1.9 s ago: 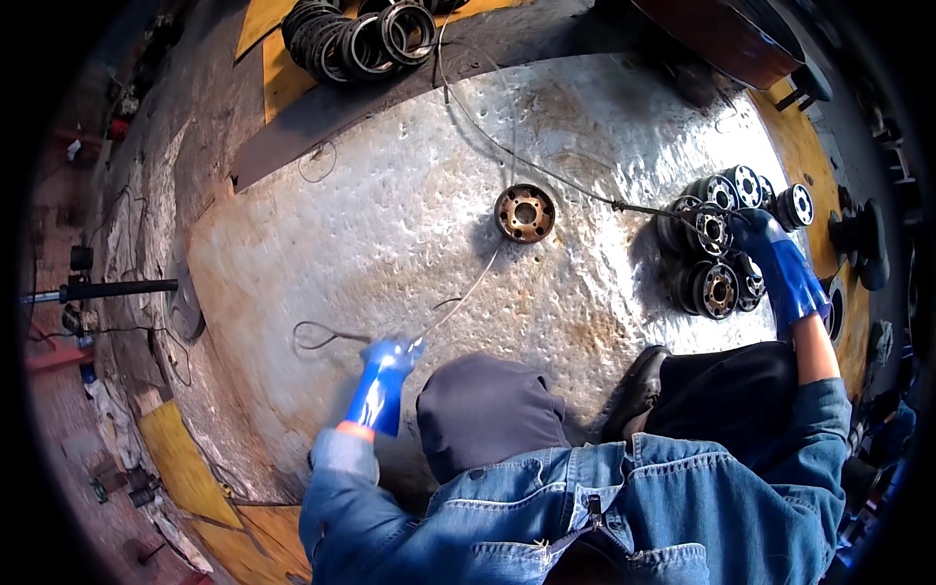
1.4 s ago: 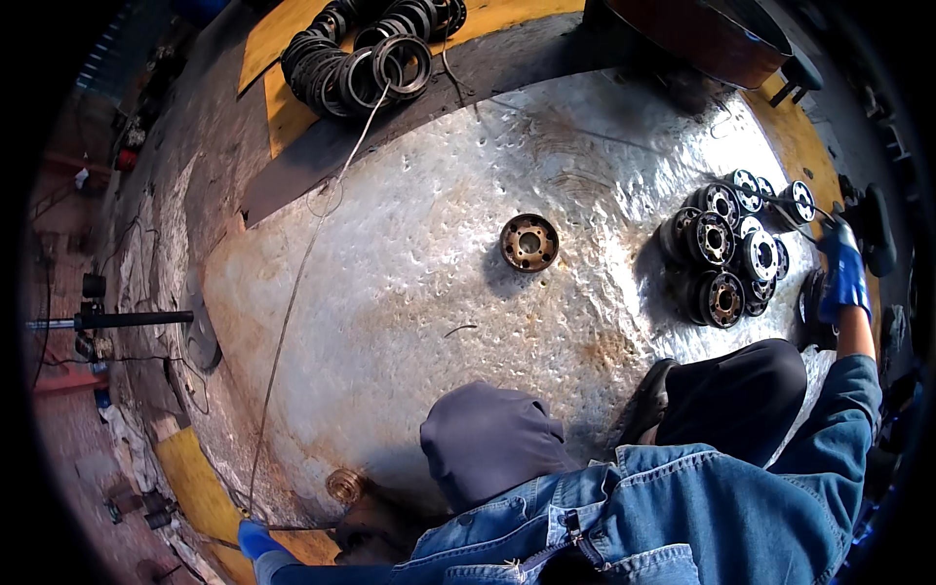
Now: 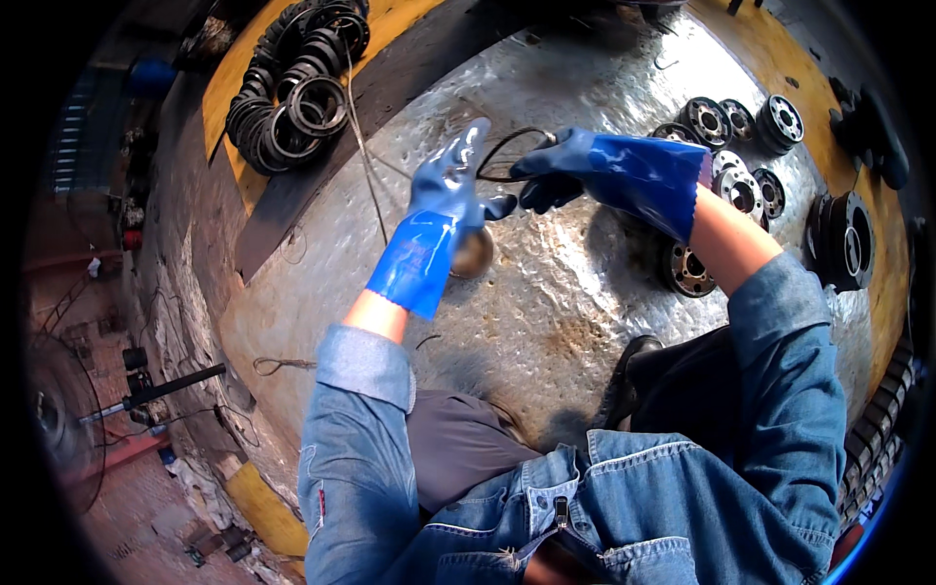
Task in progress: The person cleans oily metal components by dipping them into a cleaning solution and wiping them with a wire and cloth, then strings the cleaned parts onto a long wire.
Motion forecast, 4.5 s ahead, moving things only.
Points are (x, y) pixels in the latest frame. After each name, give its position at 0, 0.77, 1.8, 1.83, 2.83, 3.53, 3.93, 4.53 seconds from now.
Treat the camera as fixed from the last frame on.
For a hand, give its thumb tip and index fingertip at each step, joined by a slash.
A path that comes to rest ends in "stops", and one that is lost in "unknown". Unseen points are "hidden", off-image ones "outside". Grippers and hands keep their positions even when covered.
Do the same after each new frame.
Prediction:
long steel cable with looped ends: (395, 170) (333, 171) (317, 205) (321, 200) (332, 211) (425, 128) (558, 146) (554, 175)
rusty metal hub disc: (468, 252) (442, 259) (478, 247) (492, 240) (512, 199) (510, 145) (503, 153) (472, 137)
left hand: (497, 189)/(473, 128) (410, 180)/(414, 179) (448, 206)/(436, 198) (459, 202)/(448, 194) (487, 199)/(487, 190) (516, 155)/(488, 144) (489, 146)/(478, 138) (455, 132)/(457, 122)
right hand: (522, 162)/(520, 172) (439, 266)/(442, 265) (472, 262)/(477, 236) (489, 241)/(495, 224) (533, 184)/(530, 180) (631, 294)/(629, 293) (705, 213)/(713, 243) (857, 303)/(846, 321)

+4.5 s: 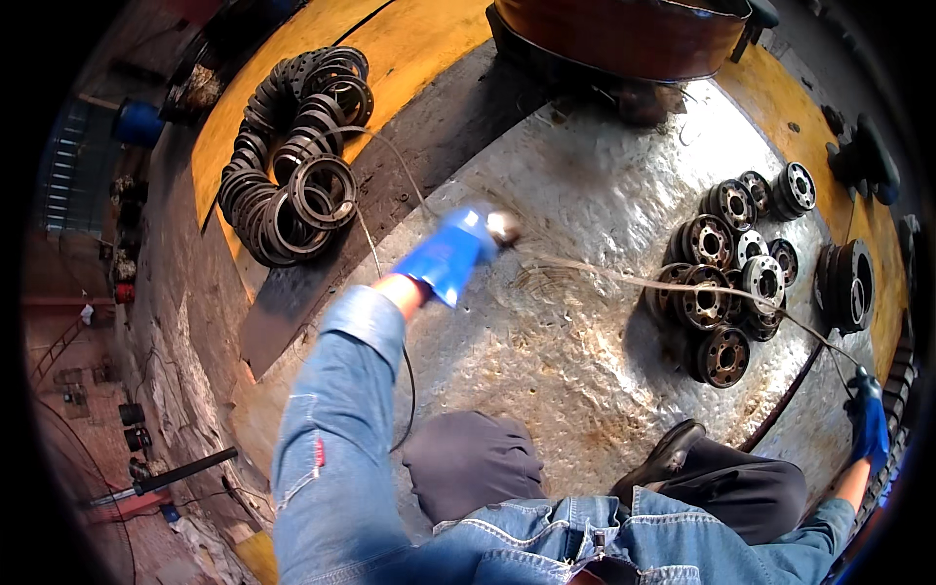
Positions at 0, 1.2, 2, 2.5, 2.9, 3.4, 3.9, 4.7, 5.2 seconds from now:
long steel cable with looped ends: (585, 268) (415, 309) (386, 335) (372, 339) (374, 338) (384, 330) (406, 325) (554, 258) (606, 238)
rusty metal hub disc: (500, 228) (368, 120) stops
metal hub disc with holes: (703, 297) (699, 292) (665, 296) (551, 290) (562, 314) (557, 311) (532, 329) (451, 190) (416, 90)
left hand: (494, 237)/(493, 222) (596, 290)/(587, 270) (550, 320)/(529, 290) (511, 331)/(498, 316) (519, 334)/(509, 320) (524, 326)/(525, 313) (529, 333)/(526, 323) (464, 225)/(462, 203) (580, 231)/(581, 183)
right hand: (864, 370)/(854, 384) (702, 304)/(710, 269) (652, 318)/(675, 286) (539, 308)/(553, 302) (567, 295)/(564, 309) (582, 290)/(589, 276) (597, 315)/(596, 322) (755, 405)/(754, 405) (740, 377)/(749, 384)

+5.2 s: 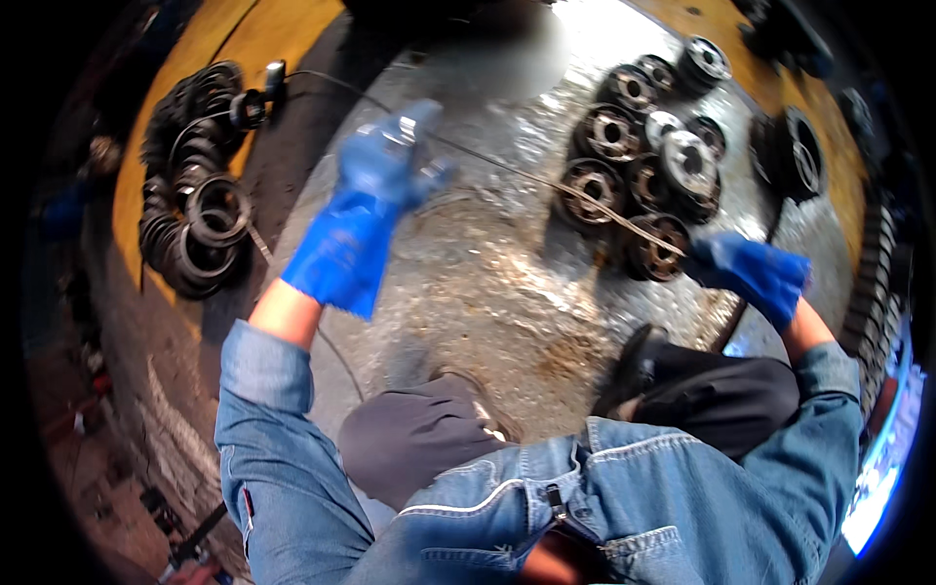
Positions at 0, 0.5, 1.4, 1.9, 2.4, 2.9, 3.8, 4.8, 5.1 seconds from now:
long steel cable with looped ends: (490, 159) (381, 171) (331, 281) (309, 295) (325, 277) (359, 265) (393, 184) (394, 146) (376, 152)
metal hub disc with holes: (657, 247) (657, 247) (614, 244) (425, 280) (456, 288) (454, 292) (247, 96) stops
left hand: (435, 157)/(421, 108) (547, 230)/(563, 183) (454, 277)/(442, 258) (418, 294)/(416, 276) (437, 297)/(431, 284) (466, 313)/(439, 278) (273, 124)/(251, 124) (360, 121)/(376, 114) (339, 112)/(357, 102)
right hand: (685, 265)/(697, 271) (630, 194)/(627, 203) (597, 235)/(608, 223) (441, 255)/(454, 240) (467, 276)/(475, 281) (495, 306)/(501, 313) (572, 290)/(574, 292) (575, 297)/(585, 300) (685, 360)/(693, 358)

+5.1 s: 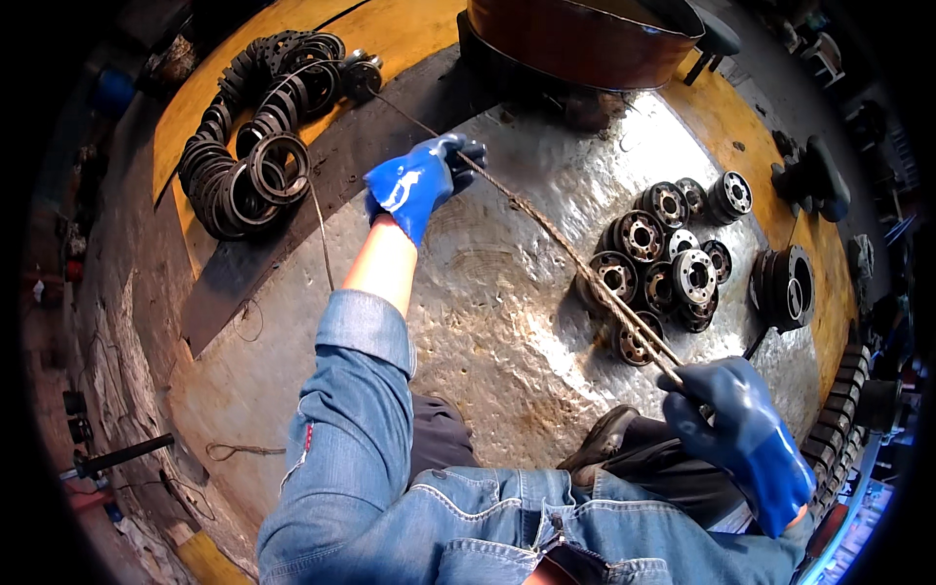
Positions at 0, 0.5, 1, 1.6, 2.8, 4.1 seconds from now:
long steel cable with looped ends: (497, 186) (530, 177) (432, 193) (373, 272) (343, 274) (369, 172)
metal hub disc with holes: (610, 279) (610, 279) (610, 279) (621, 283) (511, 279) (471, 311)
left hand: (456, 139)/(470, 137) (452, 113)/(443, 117) (614, 308)/(627, 298) (490, 303)/(488, 293) (472, 301)/(465, 293) (548, 58)/(541, 63)
right hand: (678, 395)/(685, 395) (734, 385)/(725, 381) (707, 286)/(684, 288) (608, 283)/(613, 276) (526, 268)/(517, 275) (505, 308)/(530, 309)

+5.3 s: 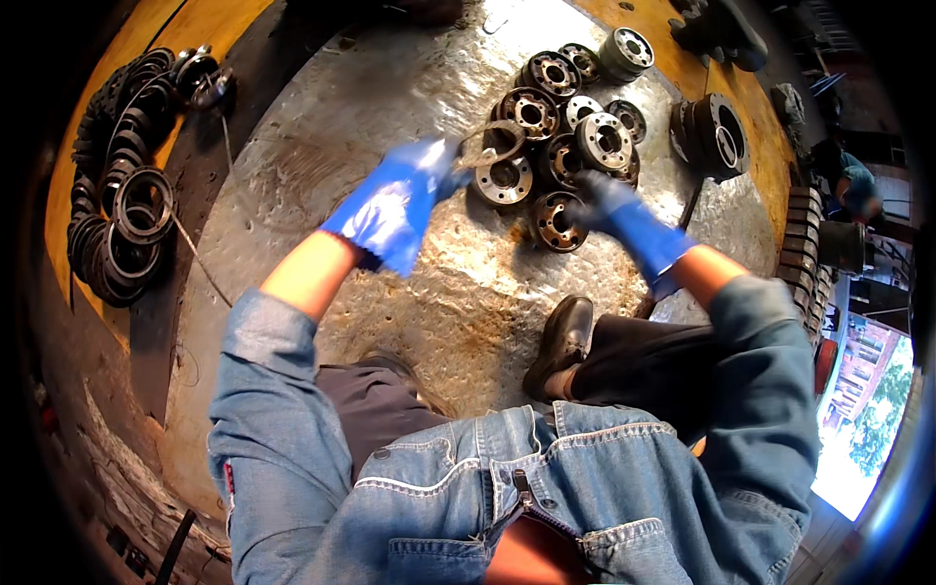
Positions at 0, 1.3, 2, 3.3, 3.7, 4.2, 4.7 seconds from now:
long steel cable with looped ends: (271, 225) (257, 295) (232, 191) (239, 289) (255, 289) stops
metal hub disc with holes: (214, 88) (196, 113) (196, 113) hidden hidden hidden hidden
metal hub disc with holes: (560, 221) (386, 249) (354, 229) (189, 95) stops
silver hub disc with holes: (502, 177) (502, 177) (502, 177) (491, 181) (494, 183) (511, 221) (431, 234)
left hand: (470, 174)/(456, 147) (368, 272)/(361, 260) (420, 267)/(438, 227) (379, 275)/(371, 261) (394, 296)/(388, 281) (379, 287)/(374, 277) (379, 274)/(371, 265)
right hand: (572, 205)/(579, 184) (382, 213)/(390, 214) (414, 327)/(396, 290) (491, 182)/(487, 162) (482, 170)/(478, 164) (505, 206)/(498, 199) (414, 234)/(440, 221)

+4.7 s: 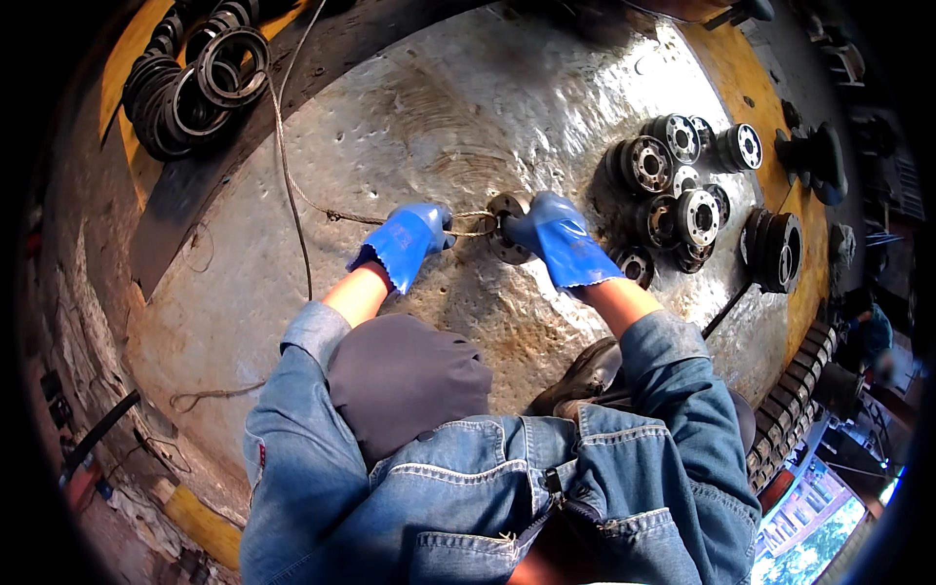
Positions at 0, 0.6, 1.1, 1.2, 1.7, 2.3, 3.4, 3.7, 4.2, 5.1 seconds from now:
long steel cable with looped ends: (314, 208) (319, 199) (507, 256) (396, 140) (370, 103) (471, 134) (303, 207) (300, 208) (299, 215) (434, 168)
silver hub disc with holes: (510, 227) (494, 227) (467, 233) (462, 229) (346, 41) outside stops
metal hub disc with holes: (663, 221) (663, 221) (663, 221) (663, 221) hidden hidden (621, 220) (510, 209) (467, 214) (402, 51)
left hand: (451, 242)/(443, 229) (463, 238)/(455, 228) (441, 212)/(446, 202) (430, 204)/(437, 181) (632, 241)/(649, 210) (626, 263)/(629, 237) (448, 223)/(431, 213) (446, 224)/(430, 211) (456, 230)/(450, 224) (536, 322)/(536, 297)
right hand: (512, 221)/(536, 220) (492, 222)/(498, 205) (562, 285)/(568, 291) (562, 297)/(567, 301) (856, 445)/(817, 368) (787, 227)/(749, 192) (609, 205)/(612, 214) (499, 187)/(501, 194) (491, 206)/(499, 190) (753, 443)/(720, 423)

